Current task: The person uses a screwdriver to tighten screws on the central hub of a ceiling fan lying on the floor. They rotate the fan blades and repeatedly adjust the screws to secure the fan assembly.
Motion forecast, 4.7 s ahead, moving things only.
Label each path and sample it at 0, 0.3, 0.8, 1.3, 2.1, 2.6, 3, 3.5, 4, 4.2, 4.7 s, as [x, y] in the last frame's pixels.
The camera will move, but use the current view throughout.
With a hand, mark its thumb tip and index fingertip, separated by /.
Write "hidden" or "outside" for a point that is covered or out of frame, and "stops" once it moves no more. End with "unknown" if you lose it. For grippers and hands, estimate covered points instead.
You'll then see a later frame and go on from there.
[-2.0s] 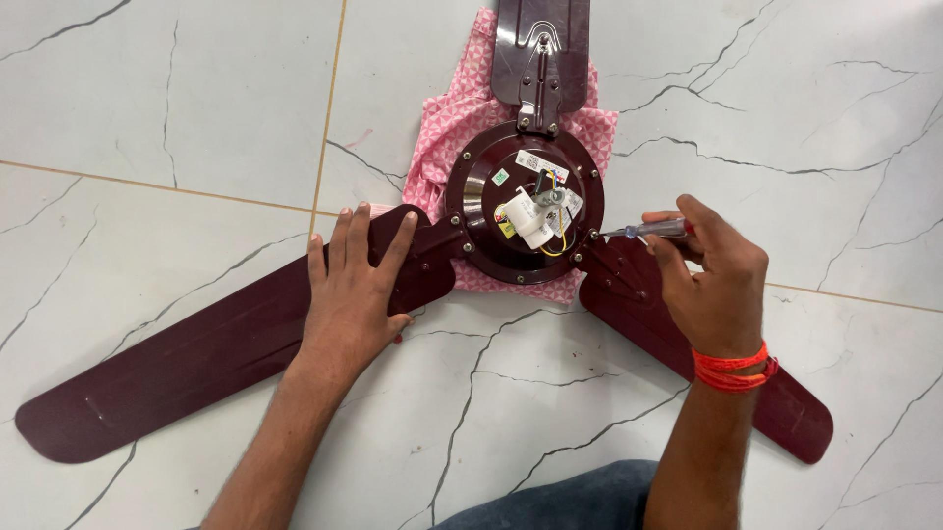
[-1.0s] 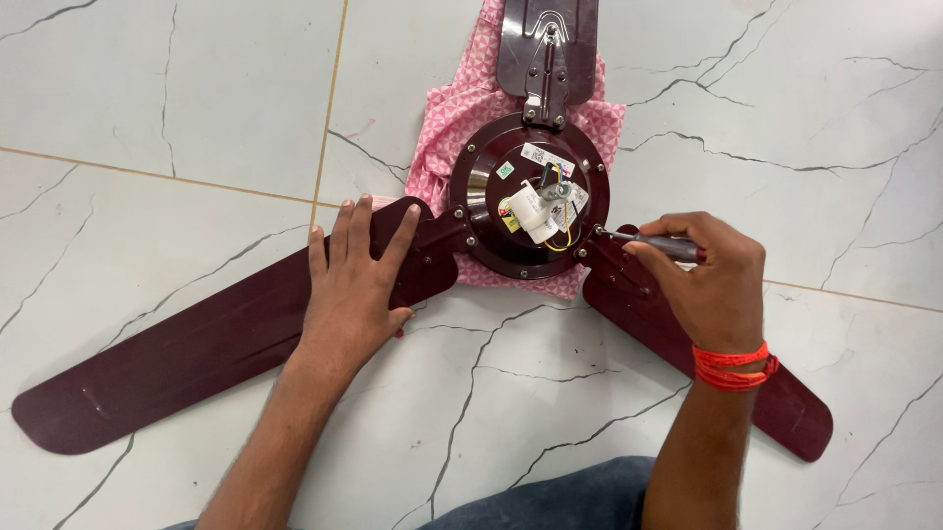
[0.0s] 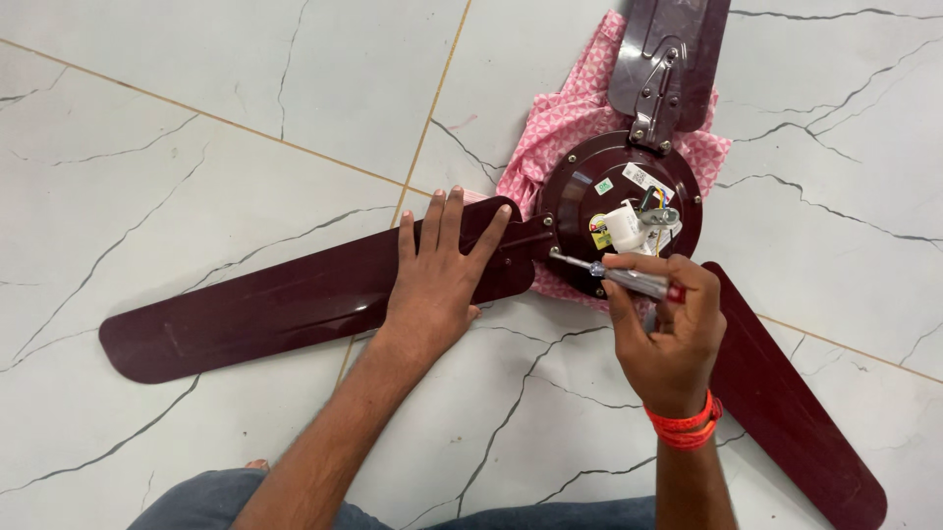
clear screwdriver with red cap: [619, 275] [613, 271] [607, 268] [593, 277] [581, 273] [580, 274] [593, 271] [585, 272] [586, 258] [580, 261] [573, 262]
left hand: [477, 309]/[505, 205] [476, 308]/[503, 207] [473, 306]/[503, 206] [474, 304]/[505, 205] [472, 301]/[506, 203] [473, 300]/[505, 205] [464, 291]/[505, 206] [488, 305]/[508, 202] [546, 280]/[618, 278] [541, 279]/[611, 273] [549, 283]/[605, 276]
right hand: [608, 278]/[653, 262] [602, 272]/[648, 252] [600, 271]/[638, 243] [590, 283]/[601, 273] [561, 277]/[597, 273] [569, 281]/[597, 281] [579, 273]/[615, 273] [581, 280]/[606, 280] [589, 260]/[598, 246] [581, 262]/[625, 227] [572, 261]/[600, 243]

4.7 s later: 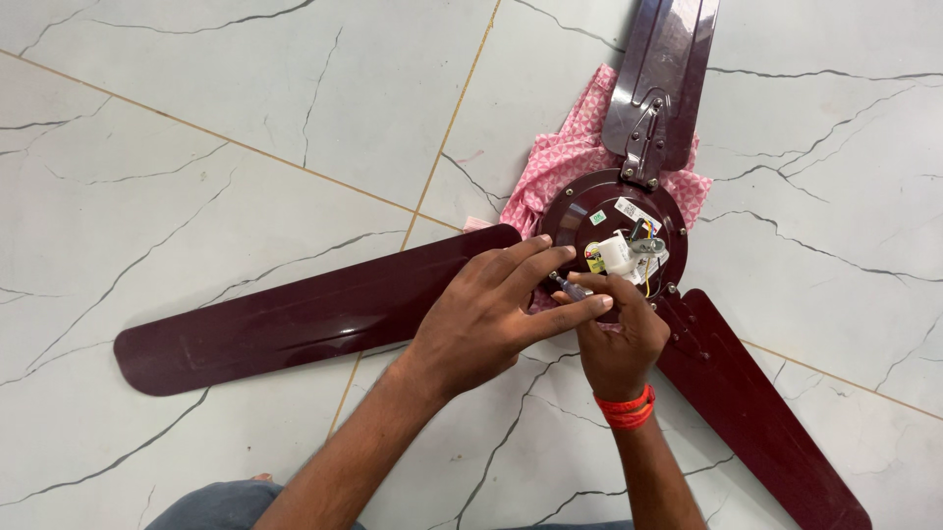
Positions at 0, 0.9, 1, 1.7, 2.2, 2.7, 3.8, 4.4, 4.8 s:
clear screwdriver with red cap: [573, 290] [573, 288] [572, 282] [572, 287] [570, 287] [575, 295] [733, 299] [610, 288] [598, 285]
left hand: [552, 308]/[605, 301] [551, 306]/[608, 297] [547, 301]/[608, 292] [549, 301]/[608, 292] [544, 304]/[602, 291] [488, 340]/[492, 223] [470, 336]/[498, 228] [465, 331]/[495, 224] [460, 334]/[507, 234]
right hand: [572, 289]/[599, 272] [572, 290]/[577, 277] [576, 291]/[581, 273] [583, 290]/[592, 279] [577, 299]/[588, 282] [566, 297]/[586, 286] [737, 304]/[761, 276] [601, 292]/[625, 274] [598, 295]/[618, 264]

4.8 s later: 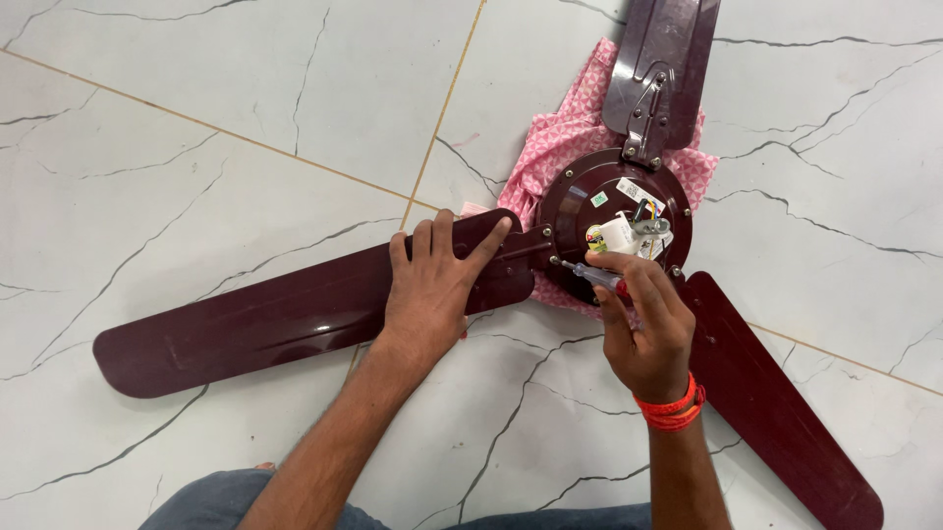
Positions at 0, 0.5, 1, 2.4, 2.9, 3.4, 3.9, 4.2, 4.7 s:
clear screwdriver with red cap: [595, 275] [590, 276] [581, 287] [576, 262] [700, 256] [754, 247] [717, 182] [715, 185] [732, 186]
left hand: [456, 325]/[503, 223] [449, 299]/[508, 228] [447, 292]/[507, 227] [450, 293]/[507, 225] [450, 297]/[503, 221] [473, 307]/[510, 221] [501, 314]/[520, 228] [557, 352]/[564, 292] [553, 343]/[556, 295]
right hand: [595, 285]/[615, 253] [589, 278]/[604, 264] [558, 280]/[606, 283] [582, 268]/[584, 250] [705, 274]/[768, 265] [761, 243]/[788, 229] [720, 182]/[741, 161] [713, 185]/[734, 160] [732, 185]/[768, 156]

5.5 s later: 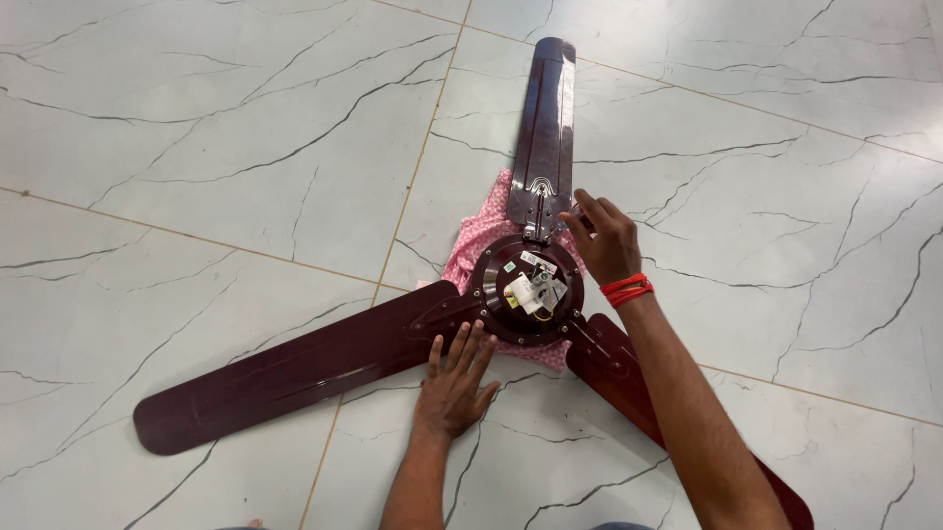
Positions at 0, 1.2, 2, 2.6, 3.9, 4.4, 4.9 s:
clear screwdriver with red cap: [570, 221] [579, 217] [564, 204] [577, 206] [544, 192] stops
right hand: [563, 218]/[575, 194] [566, 215]/[563, 204] [558, 211]/[568, 193] [566, 209]/[576, 179] [534, 187]/[555, 202] [543, 190]/[557, 168] [546, 193]/[545, 169]

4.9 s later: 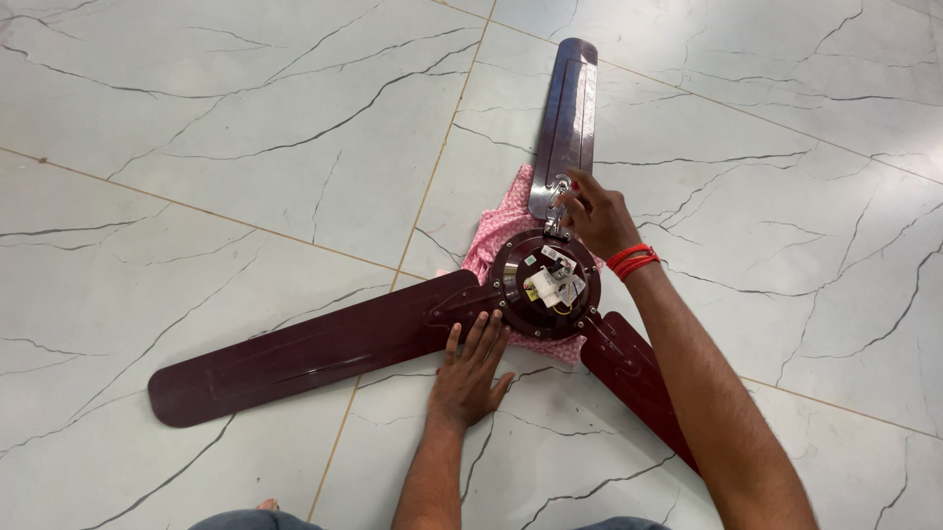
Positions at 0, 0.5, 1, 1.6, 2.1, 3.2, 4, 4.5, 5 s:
clear screwdriver with red cap: [567, 197] [571, 202] [584, 203] [566, 207] [566, 205] [555, 212] stops
right hand: [564, 196]/[563, 173] [552, 204]/[568, 175] [569, 195]/[579, 181] [563, 195]/[587, 220] [563, 216]/[570, 210] [553, 221]/[563, 215] [572, 222]/[583, 221] [572, 210]/[559, 210] [562, 232]/[579, 220]

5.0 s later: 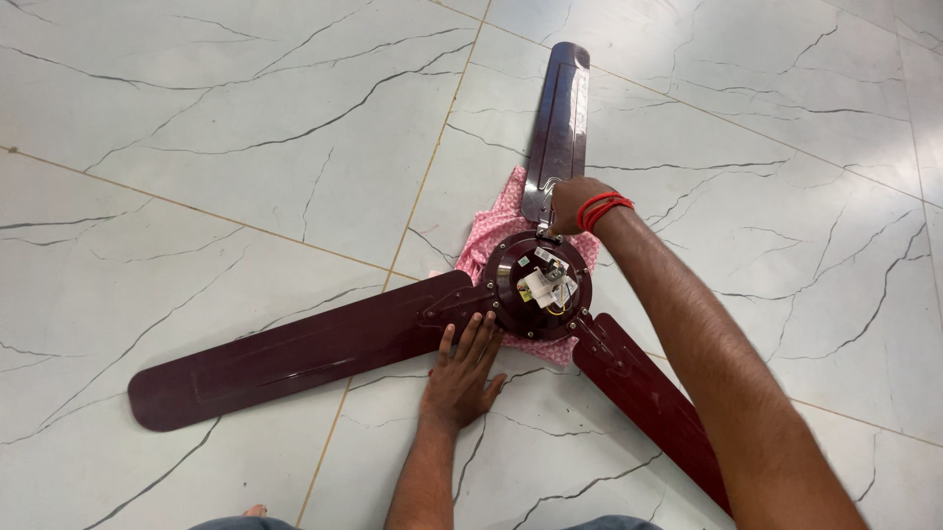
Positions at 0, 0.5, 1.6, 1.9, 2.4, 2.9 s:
clear screwdriver with red cap: [550, 221] [548, 223] [571, 226] stops
right hand: [555, 234]/[571, 222] [560, 226]/[567, 227] [579, 233]/[599, 230] [592, 233]/[594, 229] [573, 229]/[593, 230] [594, 226]/[599, 229]

